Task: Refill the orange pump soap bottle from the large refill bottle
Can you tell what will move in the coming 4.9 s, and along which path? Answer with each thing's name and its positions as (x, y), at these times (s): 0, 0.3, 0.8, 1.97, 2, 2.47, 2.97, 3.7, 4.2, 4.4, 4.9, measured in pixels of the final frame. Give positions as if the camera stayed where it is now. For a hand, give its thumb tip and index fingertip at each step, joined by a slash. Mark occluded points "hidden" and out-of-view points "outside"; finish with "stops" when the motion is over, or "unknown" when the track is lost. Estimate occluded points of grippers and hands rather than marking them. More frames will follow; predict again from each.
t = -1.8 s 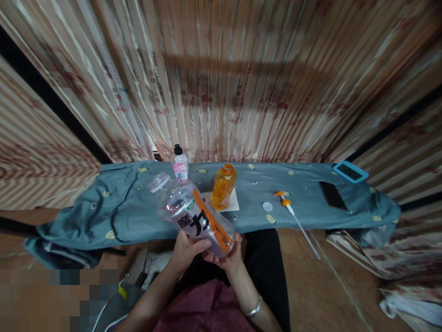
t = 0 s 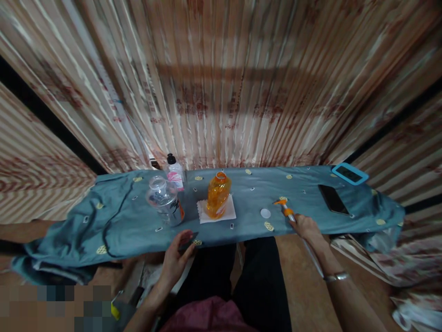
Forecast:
orange pump head with tube: (287, 211) (352, 225) (318, 168) (224, 176) stops
left hand: (194, 243)/(190, 233) (222, 216)/(206, 194) (222, 209)/(213, 193) stops
right hand: (291, 220)/(294, 223) (337, 234)/(338, 234) (301, 171)/(299, 170) (216, 183)/(219, 172) (217, 182)/(219, 173) (216, 181)/(218, 175) (216, 182)/(218, 171) (212, 180)/(220, 175) stops

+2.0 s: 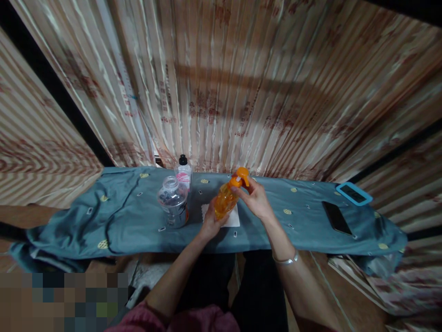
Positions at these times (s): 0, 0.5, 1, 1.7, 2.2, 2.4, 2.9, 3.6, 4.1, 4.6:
right hand: (230, 188)/(232, 179) (229, 186)/(230, 181) (229, 188)/(231, 177) (225, 186)/(232, 181) (225, 186)/(233, 179) (227, 185)/(230, 181) (228, 184)/(233, 182) (225, 186)/(228, 180) (228, 184)/(230, 180) (247, 213)/(257, 205)

